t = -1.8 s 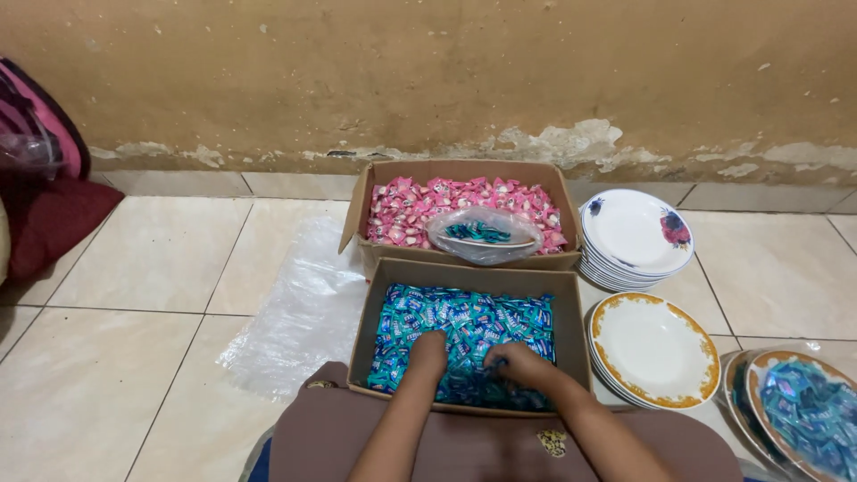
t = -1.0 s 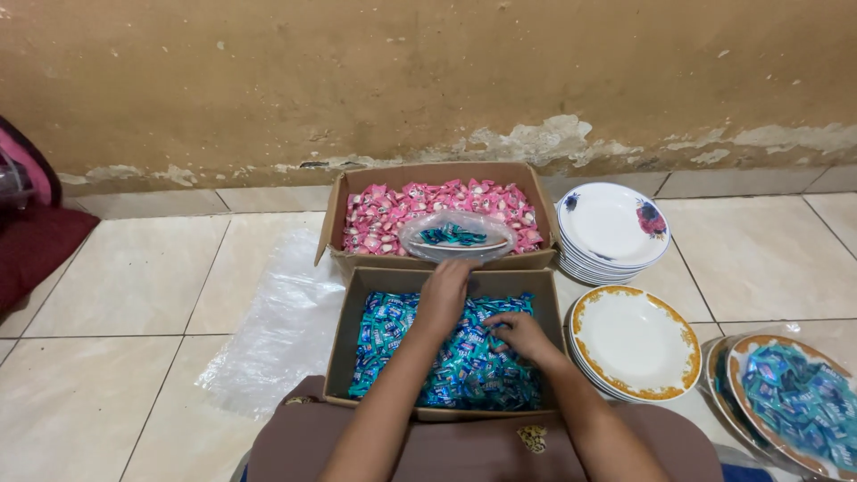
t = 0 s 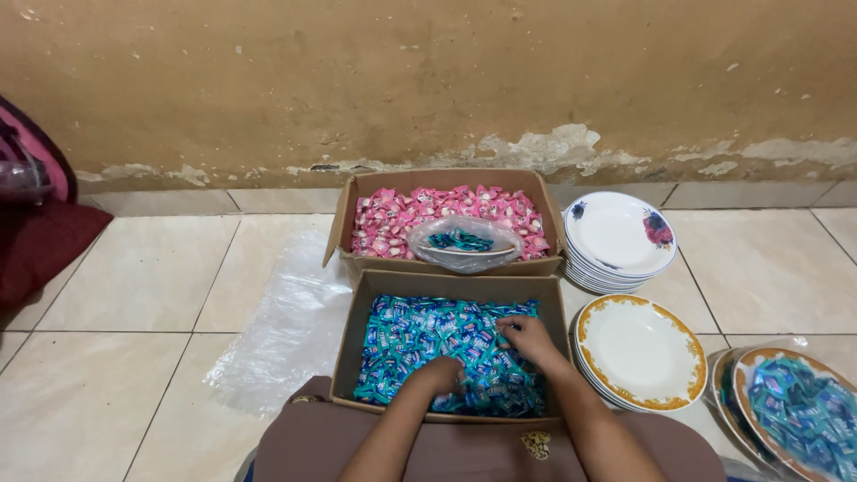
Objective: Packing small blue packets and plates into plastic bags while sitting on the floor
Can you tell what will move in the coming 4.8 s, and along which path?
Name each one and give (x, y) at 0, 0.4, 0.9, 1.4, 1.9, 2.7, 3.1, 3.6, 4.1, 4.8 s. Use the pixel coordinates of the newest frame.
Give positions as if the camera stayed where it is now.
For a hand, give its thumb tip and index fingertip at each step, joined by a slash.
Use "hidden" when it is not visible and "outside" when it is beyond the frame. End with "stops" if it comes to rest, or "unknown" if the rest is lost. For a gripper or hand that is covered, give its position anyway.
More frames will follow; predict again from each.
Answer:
small blue packet: (510, 327) (510, 323) (511, 246) hidden hidden hidden hidden hidden hidden hidden
small blue packet: hidden hidden (434, 322) (434, 323) (424, 325) (455, 262) hidden hidden hidden hidden
left hand: (465, 392)/(462, 380) (434, 327)/(427, 314) (440, 326)/(436, 314) (441, 328)/(440, 317) (432, 328)/(432, 316) (459, 263)/(466, 253) (478, 274)/(481, 260) (452, 377)/(460, 371) (433, 382)/(421, 377) (439, 384)/(433, 376)
right hand: (500, 328)/(495, 320) (505, 333)/(500, 310) (503, 248)/(502, 233) (482, 266)/(472, 257) (461, 388)/(456, 381) (486, 331)/(481, 316) (485, 332)/(479, 316) (485, 334)/(480, 321) (487, 328)/(480, 318) (469, 223)/(466, 214)

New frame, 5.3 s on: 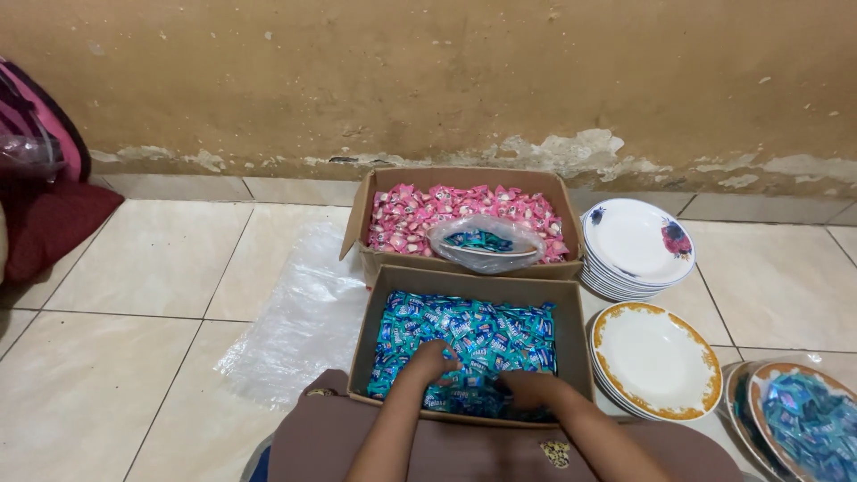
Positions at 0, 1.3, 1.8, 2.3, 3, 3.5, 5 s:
small blue packet: hidden hidden (515, 335) (516, 338) (520, 269) hidden hidden
left hand: (462, 367)/(456, 360) (512, 260)/(512, 223) (463, 393)/(465, 365) (465, 346)/(454, 322) (458, 339)/(453, 324) (459, 342)/(454, 328) (455, 315)/(455, 306)
right hand: (505, 410)/(498, 382) (505, 345)/(499, 335) (503, 345)/(503, 336) (504, 345)/(505, 333) (515, 275)/(514, 258) (504, 261)/(498, 252) (502, 350)/(488, 335)

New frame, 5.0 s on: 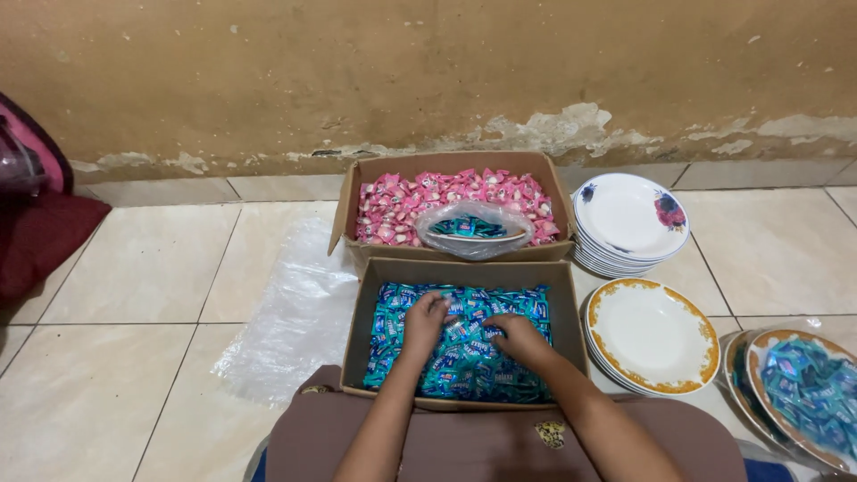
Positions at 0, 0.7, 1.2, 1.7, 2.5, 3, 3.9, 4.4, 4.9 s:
small blue packet: hidden hidden (491, 325) (508, 271) hidden hidden hidden hidden hidden
small blue packet: hidden hidden hidden hidden hidden hidden (457, 317) (475, 263) hidden
left hand: (447, 303)/(447, 294) (456, 270)/(473, 261) (468, 366)/(473, 360) (449, 347)/(461, 329) (453, 350)/(465, 342) (457, 355)/(471, 351) (458, 323)/(462, 305) (476, 268)/(486, 253) (488, 289)/(499, 280)
right hand: (496, 334)/(482, 320) (496, 329)/(480, 314) (496, 330)/(483, 316) (505, 282)/(500, 264) (446, 230)/(456, 235) (490, 245)/(485, 247) (506, 333)/(495, 309) (500, 332)/(502, 317) (500, 332)/(503, 322)

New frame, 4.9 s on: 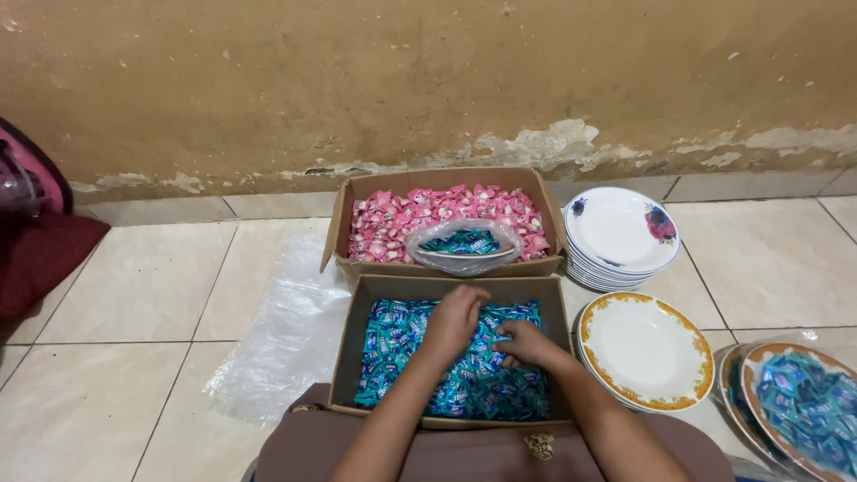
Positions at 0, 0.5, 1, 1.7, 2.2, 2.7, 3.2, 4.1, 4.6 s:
small blue packet: (503, 337) (502, 338) (503, 288) hidden hidden hidden hidden hidden hidden
small blue packet: hidden hidden hidden hidden hidden hidden hidden (498, 341) (504, 318)
left hand: (478, 304)/(489, 294) (462, 384)/(468, 375) (457, 356)/(457, 347) (455, 350)/(454, 343) (438, 341)/(438, 332) (440, 339)/(443, 331) (474, 245)/(475, 217) (452, 335)/(449, 341) (446, 330)/(445, 332)
right hand: (493, 346)/(496, 336) (493, 344)/(492, 334) (497, 293)/(496, 278) (489, 318)/(484, 309) (488, 360)/(479, 347) (496, 359)/(485, 349) (493, 357)/(487, 347) (489, 343)/(484, 341) (495, 321)/(495, 307)

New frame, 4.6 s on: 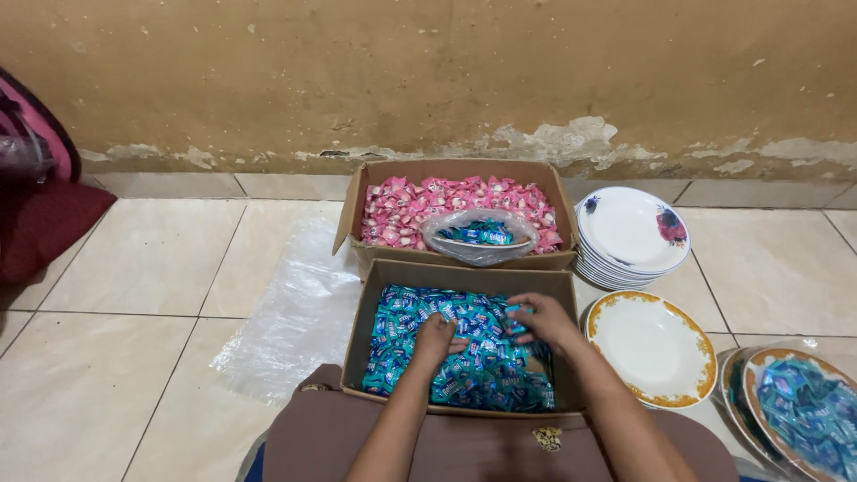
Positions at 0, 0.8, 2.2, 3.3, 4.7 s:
small blue packet: hidden (458, 318) (487, 271) hidden hidden
left hand: (457, 321)/(455, 323) (463, 329)/(460, 309) (486, 275)/(494, 259) (458, 322)/(454, 319) (451, 326)/(460, 316)
right hand: (509, 315)/(508, 301) (502, 309)/(501, 299) (499, 331)/(498, 319) (505, 325)/(505, 313) (508, 323)/(502, 316)

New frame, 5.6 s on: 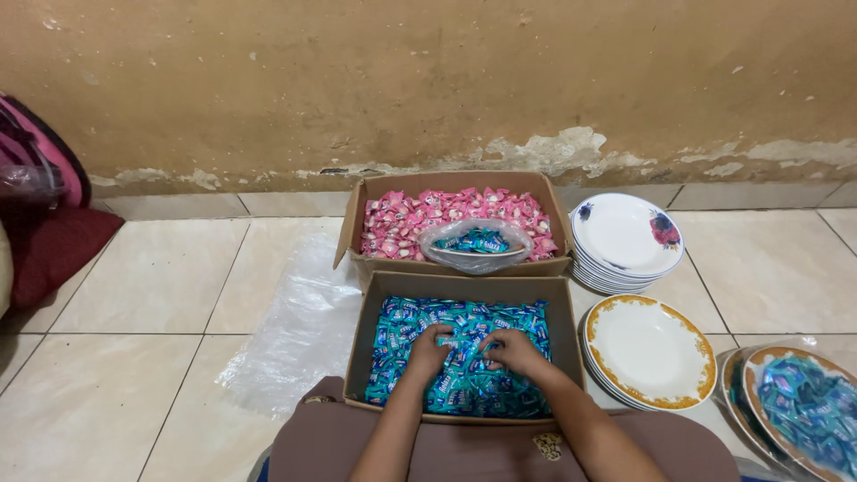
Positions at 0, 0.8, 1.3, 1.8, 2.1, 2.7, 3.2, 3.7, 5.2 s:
small blue packet: hidden hidden hidden (503, 333) (511, 274) hidden hidden hidden hidden
left hand: (450, 349)/(453, 330) (498, 280)/(505, 263) (457, 395)/(470, 387) (448, 339)/(455, 341) (466, 357)/(461, 343) (462, 356)/(465, 341) (452, 347)/(452, 330) (452, 344)/(453, 325) (453, 356)/(464, 346)
right hand: (484, 353)/(477, 343) (476, 365)/(477, 349) (489, 359)/(485, 360) (497, 334)/(498, 325) (523, 276)/(519, 265) (505, 324)/(501, 318) (488, 358)/(479, 345) (510, 347)/(495, 314) (497, 338)/(491, 323)

